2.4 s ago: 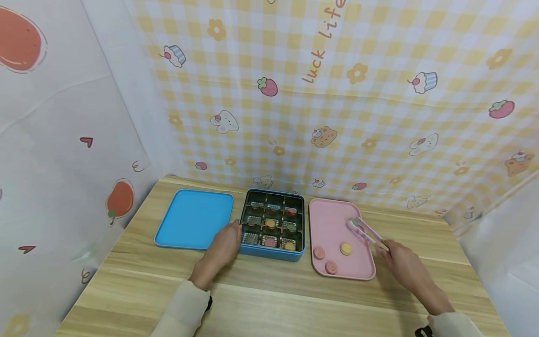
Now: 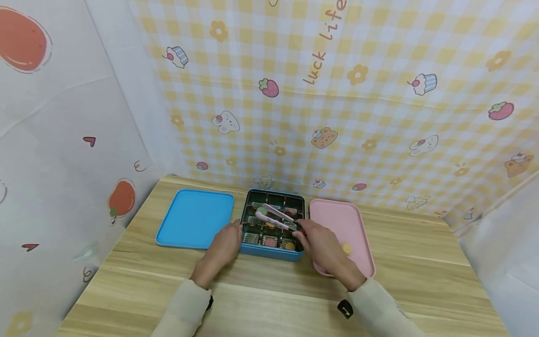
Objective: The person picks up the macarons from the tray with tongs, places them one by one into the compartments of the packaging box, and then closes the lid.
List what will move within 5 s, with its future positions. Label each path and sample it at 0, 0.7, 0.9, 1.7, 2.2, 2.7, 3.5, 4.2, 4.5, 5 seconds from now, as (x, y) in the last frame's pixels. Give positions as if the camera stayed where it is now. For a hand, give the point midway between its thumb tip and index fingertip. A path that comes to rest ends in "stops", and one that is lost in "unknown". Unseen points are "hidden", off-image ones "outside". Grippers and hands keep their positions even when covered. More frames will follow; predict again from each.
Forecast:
pink tongs: (278, 218) (272, 220) (271, 220) (300, 217) (329, 229) (344, 254) (343, 263) (345, 242) (329, 228) (296, 209)
green macaron: (262, 212) (255, 215) (255, 216) (253, 220) stops
pink macaron: (318, 253) (318, 253) (318, 253) (318, 253) (318, 253) (318, 253) (319, 253) (323, 227) (309, 215) (280, 199)
right hand: (292, 231) (284, 232) (284, 232) (313, 232) (338, 245) (359, 266) (358, 273) (357, 253) (339, 243) (307, 227)

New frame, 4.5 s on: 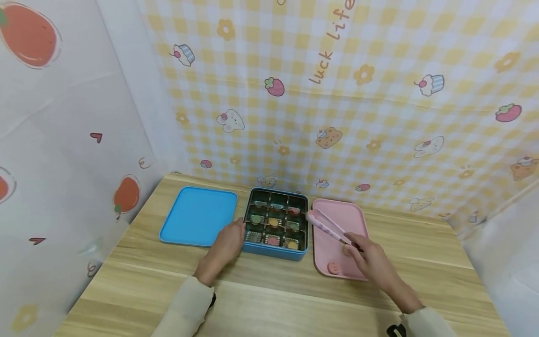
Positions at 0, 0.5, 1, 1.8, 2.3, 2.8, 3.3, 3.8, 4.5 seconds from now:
pink tongs: (332, 228) (300, 209) (285, 208) (276, 206) (281, 202) (308, 205) (337, 221) (359, 240) (370, 263)
pink macaron: (312, 214) (283, 198) (269, 200) (261, 200) (257, 203) stops
right hand: (342, 244) (311, 227) (295, 222) (284, 217) (289, 215) (318, 223) (348, 238) (372, 256) (387, 281)

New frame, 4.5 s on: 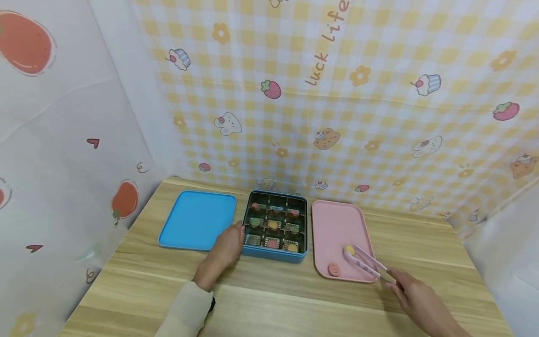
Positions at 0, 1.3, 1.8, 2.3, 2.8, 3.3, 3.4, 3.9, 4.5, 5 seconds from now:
pink tongs: (371, 264) (358, 249) (339, 244) (314, 238) (290, 237) (277, 239) (276, 240) (273, 242) (283, 237) (319, 242)
yellow macaron: (349, 250) (337, 232) (317, 228) (292, 225) (270, 227) (256, 230) (256, 231) (252, 234) (251, 240) (251, 240)
right hand: (388, 282) (374, 266) (352, 261) (327, 255) (305, 253) (291, 251) (289, 251) (285, 252) (297, 249) (333, 258)

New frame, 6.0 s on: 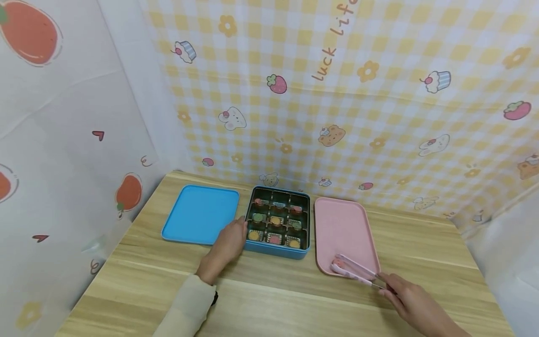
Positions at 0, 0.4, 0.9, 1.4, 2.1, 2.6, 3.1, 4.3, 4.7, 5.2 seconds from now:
pink tongs: (358, 271) (358, 262) (349, 237) (332, 221) (313, 210) (299, 206) (295, 208) (323, 204) (341, 219) (354, 238)
pink macaron: (338, 264) (338, 251) (330, 224) (314, 209) (296, 200) (284, 200) (282, 201) (280, 206) stops
right hand: (377, 286) (375, 278) (362, 254) (342, 239) (323, 225) (311, 224) (306, 222) (331, 222) (349, 234) (364, 254)

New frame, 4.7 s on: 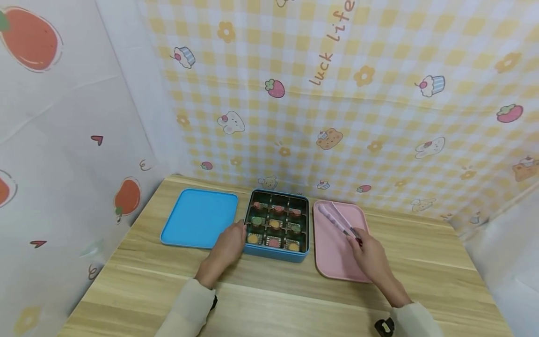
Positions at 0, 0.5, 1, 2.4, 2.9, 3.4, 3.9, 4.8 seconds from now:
pink tongs: (339, 221) (353, 240) (355, 244) (356, 248) (363, 256) stops
left hand: (242, 227) (242, 226) (244, 228) (243, 227) (237, 224) (202, 216) (174, 217) (159, 224)
right hand: (347, 236) (363, 256) (365, 262) (360, 255) (314, 237) (249, 253) (222, 246) (218, 237)

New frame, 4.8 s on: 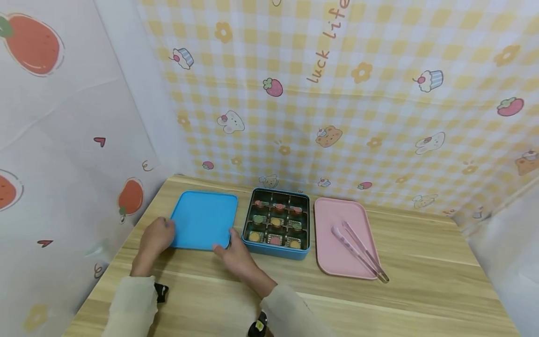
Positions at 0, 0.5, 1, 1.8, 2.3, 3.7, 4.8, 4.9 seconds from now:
blue box lid: (200, 221) (194, 232) (191, 232) (227, 216) (254, 202) (278, 214) stops
left hand: (162, 223) (151, 233) (146, 231) (186, 219) (210, 209) (240, 205) (249, 202) (249, 202)
right hand: (219, 235) (218, 244) (218, 245) (259, 228) (286, 218) (311, 214) (304, 213) (303, 213)

